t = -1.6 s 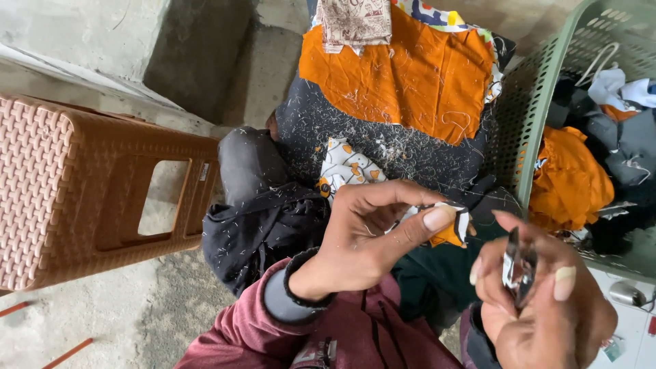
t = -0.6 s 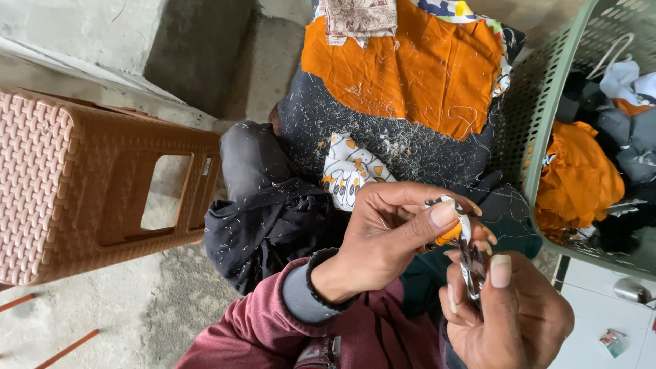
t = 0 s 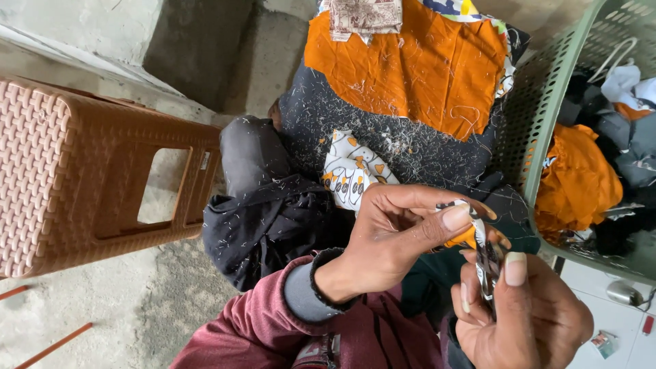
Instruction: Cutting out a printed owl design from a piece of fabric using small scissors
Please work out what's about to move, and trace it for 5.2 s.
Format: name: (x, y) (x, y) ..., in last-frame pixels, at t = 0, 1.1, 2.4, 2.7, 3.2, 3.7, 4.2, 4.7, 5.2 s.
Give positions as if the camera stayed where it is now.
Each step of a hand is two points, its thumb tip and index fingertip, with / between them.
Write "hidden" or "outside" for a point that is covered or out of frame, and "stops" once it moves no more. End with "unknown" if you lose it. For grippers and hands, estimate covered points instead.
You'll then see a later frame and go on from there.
small metal thread snips: (486, 269) (488, 269) (486, 270) (497, 271) (523, 253) (515, 257) (518, 245) (513, 231) (552, 247)
white and orange owl-print fabric: (461, 236) (461, 243) (462, 238) (464, 232) (467, 227) (473, 238) (477, 241) (475, 242) (484, 228)
left hand: (464, 218)/(486, 215) (465, 227)/(487, 219) (464, 222)/(484, 215) (462, 219)/(480, 213) (457, 212)/(475, 198) (461, 225)/(479, 212) (463, 234)/(477, 218) (464, 230)/(490, 209) (465, 225)/(492, 216)
right hand: (509, 260)/(484, 265) (506, 262)/(480, 261) (509, 259)/(481, 257) (521, 263)/(484, 264) (505, 254)/(538, 242) (501, 260)/(537, 251) (512, 248)/(533, 236) (517, 242)/(517, 227) (469, 222)/(514, 198)

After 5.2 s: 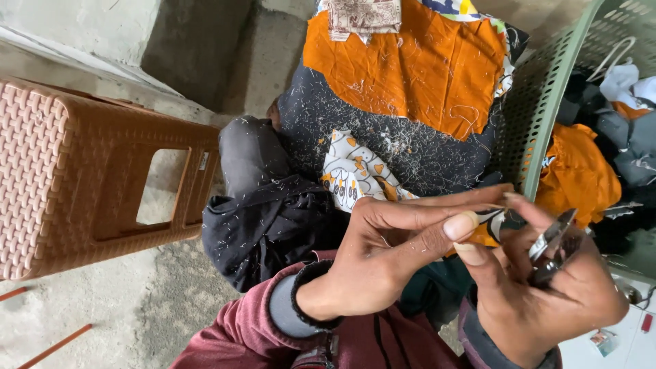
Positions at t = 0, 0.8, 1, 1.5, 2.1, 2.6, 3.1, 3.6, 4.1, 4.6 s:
small metal thread snips: (551, 248) (509, 224) (523, 211) (542, 210) (554, 215) (553, 212) (510, 219) (502, 227) stops
white and orange owl-print fabric: (484, 230) (454, 215) (461, 216) (466, 213) (474, 212) (467, 199) (469, 190) stops
left hand: (465, 227)/(492, 218) (451, 206)/(459, 195) (458, 207)/(460, 192) (457, 208)/(454, 182) (471, 220)/(471, 205) (472, 222)/(467, 202) (472, 217)/(466, 198) (474, 228)/(473, 208) (469, 225)/(468, 208) (463, 227)/(469, 212)
right hand: (469, 223)/(513, 199) (479, 199)/(468, 215) (485, 198)/(472, 213) (497, 199)/(490, 241) (505, 206)/(494, 234) (509, 213)/(492, 221) (521, 231)/(520, 197) (515, 236)/(526, 257) (520, 234)/(491, 271) (521, 231)/(491, 272)

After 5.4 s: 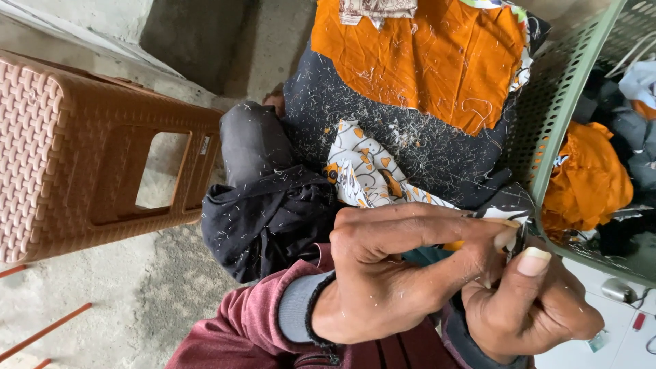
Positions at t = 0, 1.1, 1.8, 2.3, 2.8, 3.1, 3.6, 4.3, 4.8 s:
small metal thread snips: (520, 240) (542, 240) (504, 223) (488, 245) (491, 234) (475, 236) (487, 233) (491, 228) (470, 236)
white and orange owl-print fabric: (496, 213) (445, 228) (423, 223) (412, 225) (423, 214) (403, 208) (406, 217) stops
left hand: (485, 245)/(494, 233) (463, 247)/(459, 240) (449, 245)/(400, 220) (439, 260)/(447, 206) (425, 194)/(408, 202) (435, 219)/(417, 210) (429, 237)/(401, 214) (427, 237)/(391, 210) (428, 241)/(387, 211)
right hand: (533, 254)/(543, 287) (502, 224)/(497, 245) (475, 219)/(465, 232) (449, 238)/(445, 230) (458, 219)/(454, 241) (447, 224)/(438, 232) (456, 221)/(450, 239) (460, 213)/(452, 233) (442, 226)/(432, 234)

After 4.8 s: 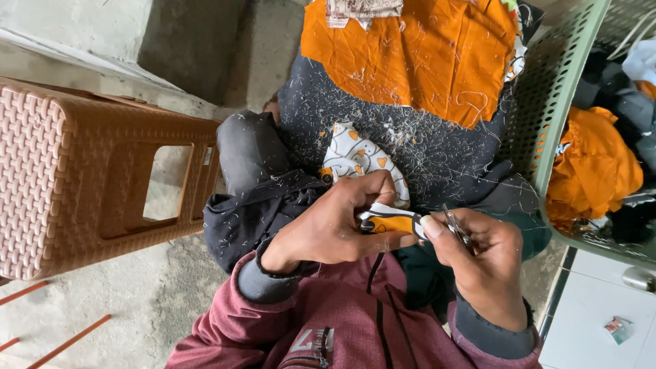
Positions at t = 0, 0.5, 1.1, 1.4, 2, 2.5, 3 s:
small metal thread snips: (459, 232) (488, 219) (473, 233) (470, 228) (468, 235) (474, 241) (491, 239)
white and orange owl-print fabric: (390, 220) (387, 220) (394, 216) (395, 213) (397, 213) (408, 205) (408, 206)
left hand: (413, 240)/(371, 212) (410, 240)/(367, 211) (415, 225)/(413, 220) (410, 217)/(404, 212) (417, 204)/(409, 207) (429, 197)/(431, 196) (442, 217)/(449, 211)
right hand: (431, 223)/(422, 232) (457, 211)/(445, 214) (438, 216)/(434, 224) (437, 213)/(432, 225) (433, 225)/(427, 233) (435, 230)/(436, 240) (454, 225)/(452, 247)

